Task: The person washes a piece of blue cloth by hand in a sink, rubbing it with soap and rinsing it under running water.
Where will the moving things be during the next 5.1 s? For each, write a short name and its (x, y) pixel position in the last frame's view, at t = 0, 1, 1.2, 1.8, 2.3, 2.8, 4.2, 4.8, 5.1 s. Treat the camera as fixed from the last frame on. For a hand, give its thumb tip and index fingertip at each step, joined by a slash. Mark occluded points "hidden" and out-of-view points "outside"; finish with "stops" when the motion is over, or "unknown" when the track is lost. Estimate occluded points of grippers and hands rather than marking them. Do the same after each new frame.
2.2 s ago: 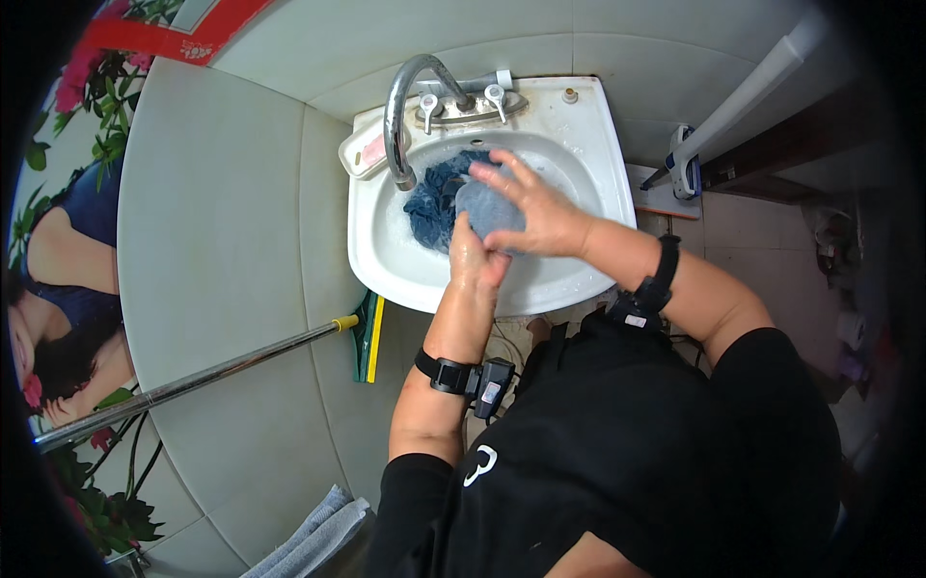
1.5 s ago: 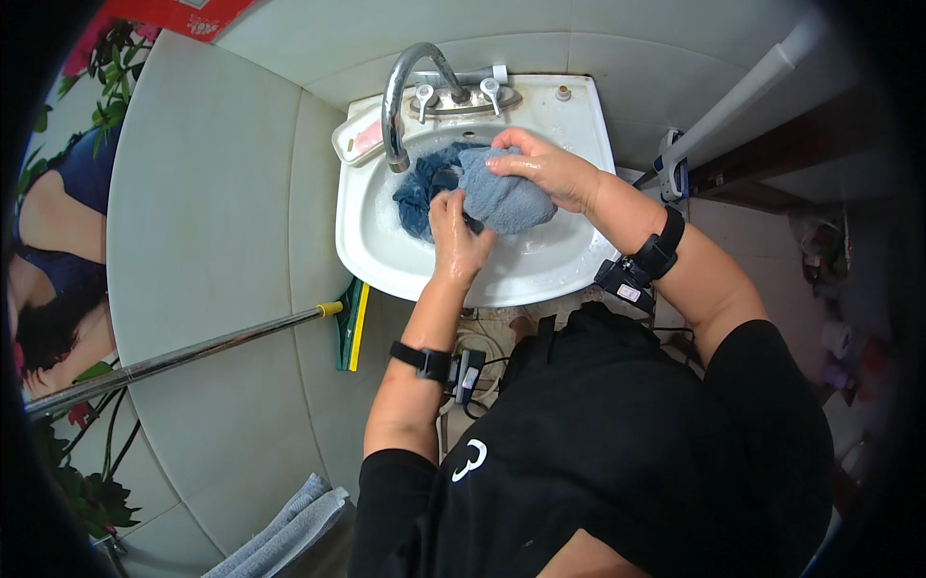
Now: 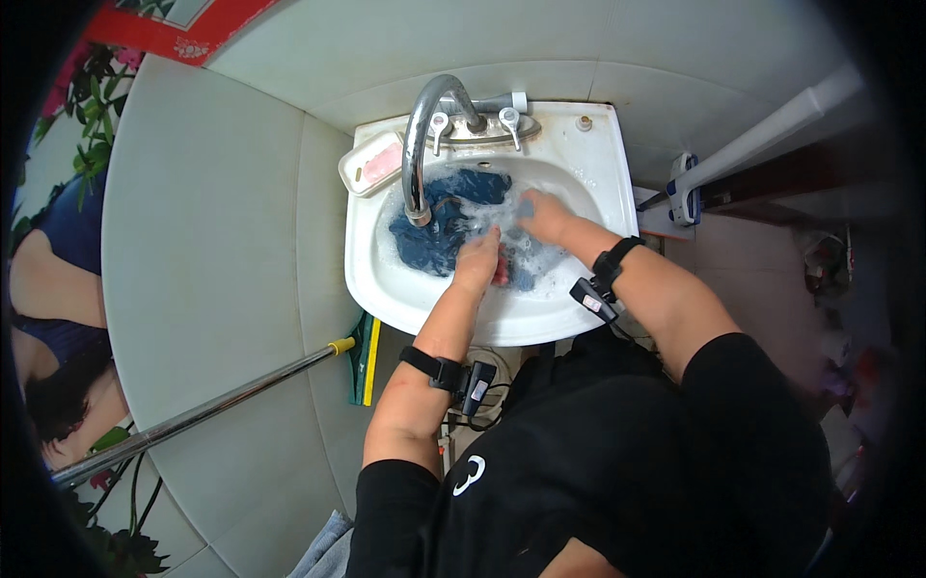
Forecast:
light blue-grey towel: (512, 253) (471, 261) (504, 250) (482, 263) (495, 269) (505, 262) (516, 246) (517, 237) (497, 235)
left hand: (501, 229)/(502, 246) (469, 241)/(485, 232) (493, 243)/(494, 233) (464, 229)/(490, 226) (471, 236)/(476, 231) (452, 222)/(479, 205) (489, 238)/(475, 225) (478, 242)/(475, 219) (430, 247)/(433, 250)
right hand: (520, 222)/(522, 203) (476, 271)/(479, 257) (512, 212)/(511, 208) (486, 308)/(478, 287) (486, 245)/(493, 243) (491, 260)/(474, 193) (517, 217)/(506, 225) (551, 205)/(537, 179) (578, 171)/(577, 160)

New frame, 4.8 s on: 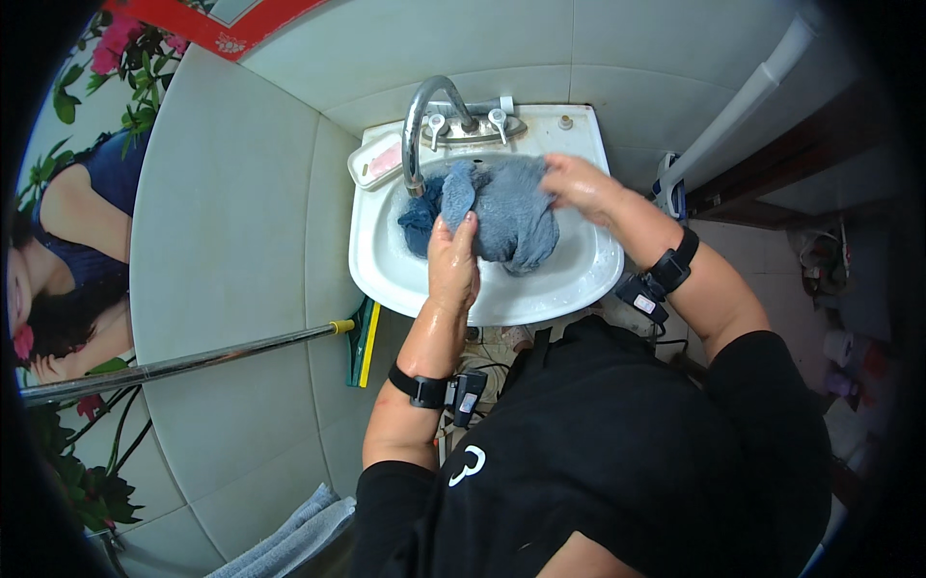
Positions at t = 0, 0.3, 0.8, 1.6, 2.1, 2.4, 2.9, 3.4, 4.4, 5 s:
light blue-grey towel: (506, 214) (490, 217) (502, 237) (479, 243) (464, 237) (475, 232) (487, 233) (481, 236) (485, 227) (503, 227)
left hand: (471, 214)/(469, 196) (430, 229)/(433, 233) (506, 262)/(491, 221) (481, 226)/(478, 245) (472, 226)/(497, 219) (460, 240)/(475, 234) (450, 228)/(451, 213) (453, 242)/(475, 237) (454, 223)/(459, 204) (482, 206)/(491, 206)
right hand: (536, 185)/(526, 167) (563, 159)/(563, 151) (510, 234)/(507, 210) (516, 219)/(525, 199) (469, 235)/(479, 236) (465, 254)/(473, 256) (495, 167)/(501, 174) (449, 276)/(455, 274) (499, 197)/(491, 186) (477, 186)/(479, 201)

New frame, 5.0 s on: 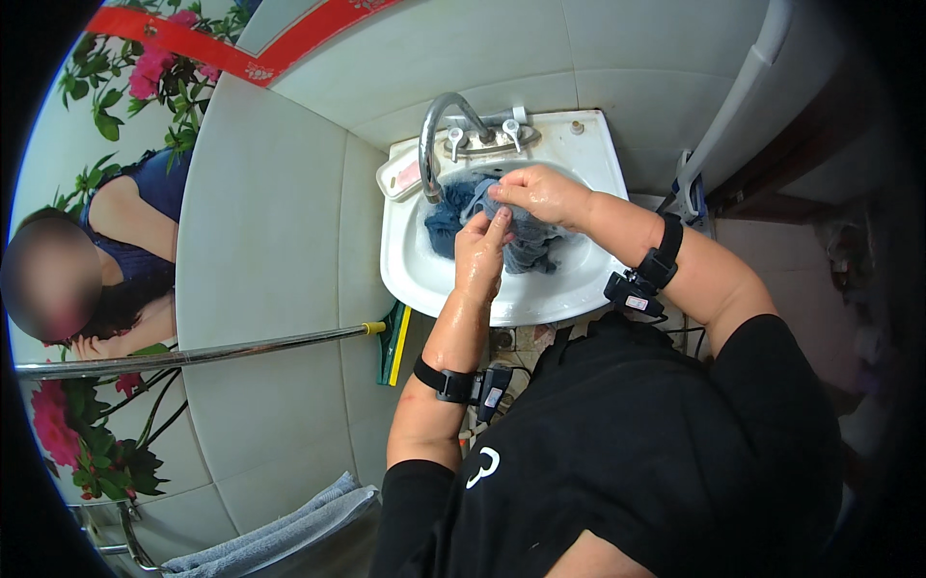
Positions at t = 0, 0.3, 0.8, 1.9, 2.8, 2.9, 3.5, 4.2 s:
light blue-grey towel: (518, 228) (496, 224) (487, 224) (482, 243) (475, 242) (475, 245) (502, 250) (483, 233)
left hand: (498, 210)/(508, 210) (425, 219)/(436, 215) (417, 235)/(415, 225) (488, 245)/(500, 241) (473, 223)/(503, 222) (480, 223)/(505, 224) (477, 231)/(497, 227) (410, 243)/(432, 238)
right hand: (490, 191)/(495, 205) (522, 198)/(533, 171) (561, 228)/(558, 204) (475, 257)/(483, 262) (498, 288)/(498, 278) (498, 286)/(500, 276) (497, 222)/(506, 227) (540, 230)/(537, 206)

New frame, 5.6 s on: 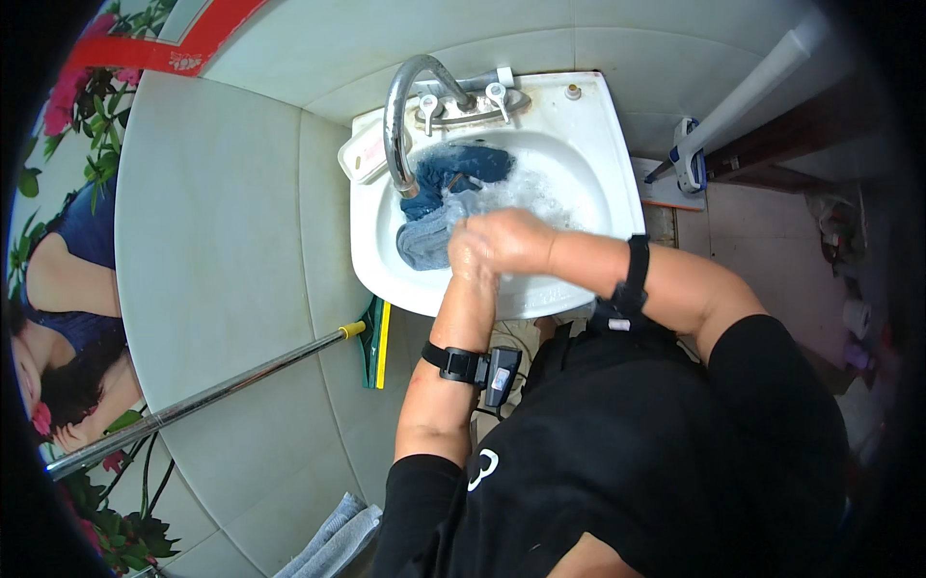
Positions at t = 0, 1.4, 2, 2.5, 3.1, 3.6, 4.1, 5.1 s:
light blue-grey towel: (437, 236) (461, 234) (509, 239) (500, 241) (508, 242) (538, 221) (535, 225) (490, 233)
left hand: (471, 215)/(486, 208) (445, 204)/(487, 206) (491, 202)/(503, 208) (466, 211)/(513, 214) (466, 216)/(484, 205) (517, 215)/(493, 180) (528, 215)/(517, 214) (475, 228)/(480, 213)
right hand: (471, 233)/(479, 232) (478, 250)/(477, 236) (502, 209)/(513, 209) (487, 257)/(485, 242) (497, 217)/(503, 221) (528, 185)/(521, 160) (526, 187)/(516, 174) (515, 235)/(504, 188)

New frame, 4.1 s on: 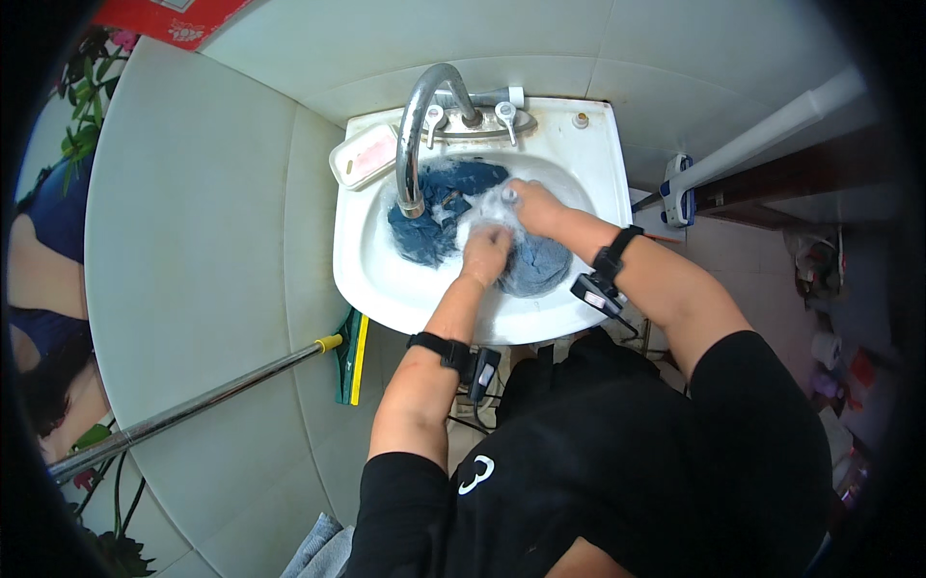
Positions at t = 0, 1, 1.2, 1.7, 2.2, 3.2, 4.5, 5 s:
light blue-grey towel: (524, 249) (484, 253) (471, 252) (520, 208) (514, 254) (504, 266) (482, 215) (465, 243)
left hand: (519, 239)/(506, 235) (473, 250)/(478, 234) (462, 264)/(465, 226) (549, 274)/(466, 182) (537, 250)/(539, 213) (537, 256)/(545, 238) (488, 223)/(480, 207) (453, 237)/(475, 224)
right hand: (518, 210)/(509, 196) (510, 259)/(502, 211) (496, 250)/(479, 210) (524, 209)/(497, 166) (541, 200)/(487, 191) (538, 226)/(496, 220) (510, 260)/(507, 211) (498, 291)/(486, 224)

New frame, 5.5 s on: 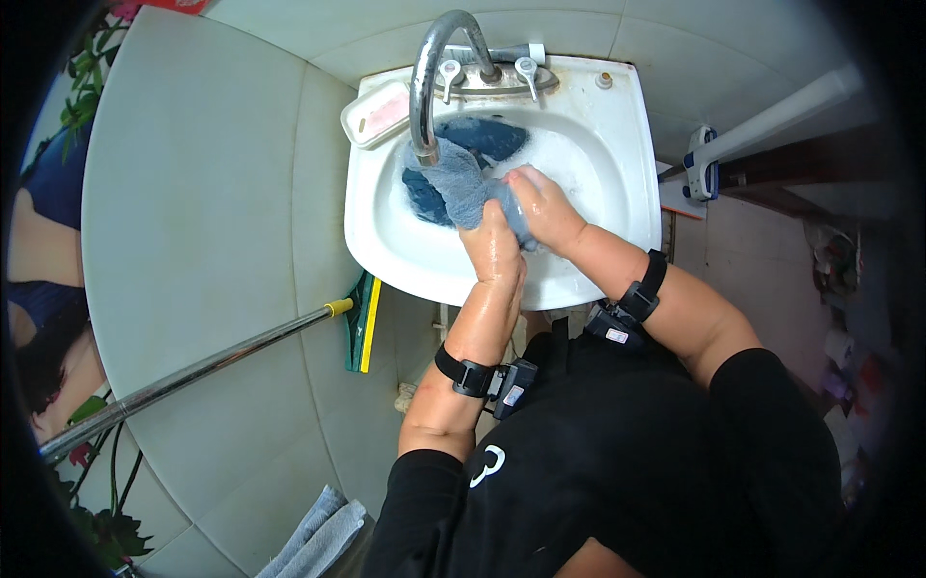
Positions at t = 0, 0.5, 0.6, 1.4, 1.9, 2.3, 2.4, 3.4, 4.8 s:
light blue-grey towel: (475, 191) (536, 162) (555, 144) (595, 113) (607, 115) stops
dark blue cloth: (451, 165) (451, 165) (451, 165) (462, 154) (499, 186) (500, 173) (498, 176) (507, 198) (498, 190)
left hand: (491, 203)/(487, 191) (546, 180)/(550, 164) (566, 163)/(571, 149) (458, 185)/(420, 157) (514, 244)/(518, 208) (500, 204)/(489, 174) (493, 192)/(484, 177) (519, 239)/(500, 191) (499, 207)/(468, 159)
right hand: (511, 178)/(501, 182) (562, 220)/(562, 156) (588, 202)/(584, 141) (637, 138)/(626, 98) (520, 192)/(507, 155) (524, 200)/(522, 173) (517, 195)/(514, 169) (527, 229)/(521, 178) (516, 191)/(521, 177)

